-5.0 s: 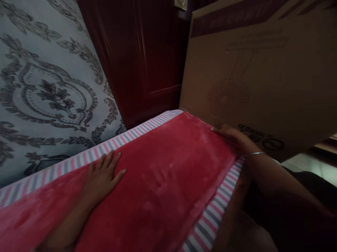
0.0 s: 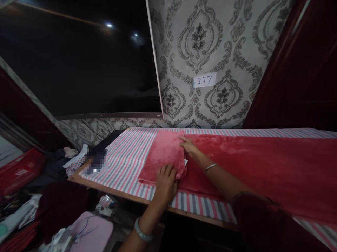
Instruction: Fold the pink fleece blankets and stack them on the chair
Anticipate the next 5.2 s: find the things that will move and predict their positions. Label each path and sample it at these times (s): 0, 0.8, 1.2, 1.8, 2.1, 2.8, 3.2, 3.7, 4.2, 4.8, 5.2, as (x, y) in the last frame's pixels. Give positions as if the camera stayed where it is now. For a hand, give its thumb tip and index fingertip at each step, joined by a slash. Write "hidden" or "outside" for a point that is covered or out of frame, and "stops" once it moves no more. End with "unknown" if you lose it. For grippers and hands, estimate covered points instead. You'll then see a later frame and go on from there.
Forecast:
pink fleece blanket: (237, 165) (254, 168) (255, 169) (256, 170) (252, 166) (245, 165) (242, 165) (242, 164) (242, 165) (245, 167) (245, 168)
left hand: (173, 177)/(178, 170) (191, 182)/(197, 173) (192, 185)/(199, 175) (197, 182)/(201, 171) (176, 162)/(175, 153) (176, 136)/(172, 133) (177, 138)/(173, 134) (177, 138)/(173, 134) (171, 137)/(166, 134) (174, 152)/(173, 144) (175, 151)/(173, 144)
right hand: (178, 143)/(177, 135) (195, 146)/(193, 137) (196, 147)/(194, 139) (194, 145)/(195, 135) (187, 136)/(187, 129) (193, 132)/(193, 132) (197, 135)/(197, 135) (182, 143)/(187, 135) (182, 143)/(187, 136) (175, 155)/(178, 146) (176, 155)/(179, 146)

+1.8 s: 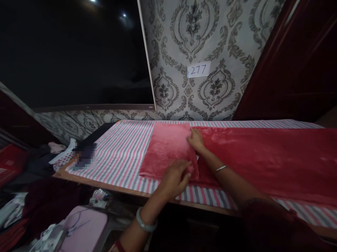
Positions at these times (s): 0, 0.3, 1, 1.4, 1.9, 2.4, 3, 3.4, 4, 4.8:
pink fleece blanket: (242, 158) (239, 155) (233, 154) (230, 154) (229, 154) (230, 154) (232, 156) (232, 157) (246, 155) (213, 151)
left hand: (188, 172)/(191, 162) (168, 154)/(167, 145) (168, 128)/(165, 126) (170, 131)/(165, 127) (170, 131)/(165, 127) (163, 129)/(159, 126) (167, 144)/(165, 137) (167, 143)/(165, 137) (166, 141)/(164, 135) (197, 132)/(194, 127)
right hand: (186, 136)/(187, 127) (179, 128)/(179, 122) (185, 124)/(185, 124) (189, 128)/(189, 127) (174, 135)/(180, 128) (174, 135)/(180, 128) (167, 148)/(171, 138) (168, 148)/(171, 138) (179, 158)/(177, 146) (224, 142)/(223, 136)

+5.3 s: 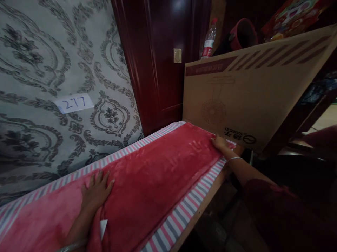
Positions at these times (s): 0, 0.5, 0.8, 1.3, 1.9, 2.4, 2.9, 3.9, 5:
pink fleece blanket: (137, 185) (137, 188) (137, 185) (126, 208) (126, 210) (127, 210) (125, 209) (120, 207) (127, 204)
left hand: (110, 180)/(107, 172) (110, 181)/(108, 173) (110, 181)/(108, 173) (116, 175)/(118, 172) (150, 150)/(145, 149) (141, 160)/(135, 150) (141, 159)/(138, 152) (151, 189)/(155, 185) unknown
right hand: (212, 138)/(215, 135) (215, 141)/(220, 143) (216, 142)/(219, 143) (175, 157)/(172, 153) (179, 183)/(173, 179) (170, 204)/(156, 193) (168, 208)/(156, 204) (197, 173)/(194, 155) (204, 175)/(196, 161)

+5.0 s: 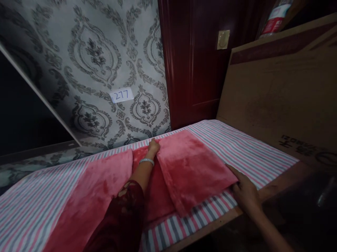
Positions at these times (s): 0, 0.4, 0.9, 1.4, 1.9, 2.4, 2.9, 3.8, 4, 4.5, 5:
pink fleece blanket: (150, 182) (149, 181) (149, 173) (146, 176) (150, 187) (152, 187) (151, 185) (147, 188) (152, 185) stops
right hand: (234, 182)/(226, 165) (229, 172)/(226, 155) (197, 166)/(199, 153) (199, 169)/(200, 155) (199, 169)/(201, 156) (199, 168)/(201, 155) (180, 208)/(175, 184) (174, 194)/(171, 182) (172, 185)/(170, 168) (172, 188)/(169, 171) (163, 189)/(161, 174)

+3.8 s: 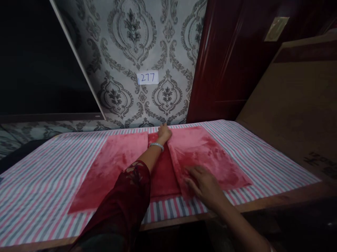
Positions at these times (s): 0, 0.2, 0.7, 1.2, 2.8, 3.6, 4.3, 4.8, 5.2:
pink fleece blanket: (161, 167) (162, 166) (162, 166) (163, 164) (161, 166) (165, 164) (163, 168) (148, 169) (148, 169)
right hand: (185, 177)/(182, 166) (182, 170)/(182, 155) (181, 173)/(180, 158) (174, 171)/(173, 158) (142, 162)/(144, 149) (143, 151)/(144, 141) (125, 173)/(127, 159) (100, 197)/(106, 170) (102, 193)/(108, 170)

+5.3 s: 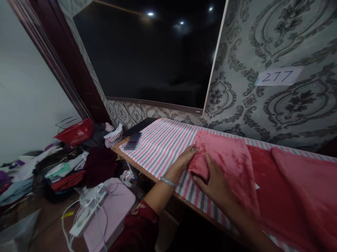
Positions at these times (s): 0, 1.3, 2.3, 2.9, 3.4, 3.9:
pink fleece blanket: (263, 178) outside outside outside outside (295, 186)
right hand: (194, 173)/(204, 153) outside outside outside unknown

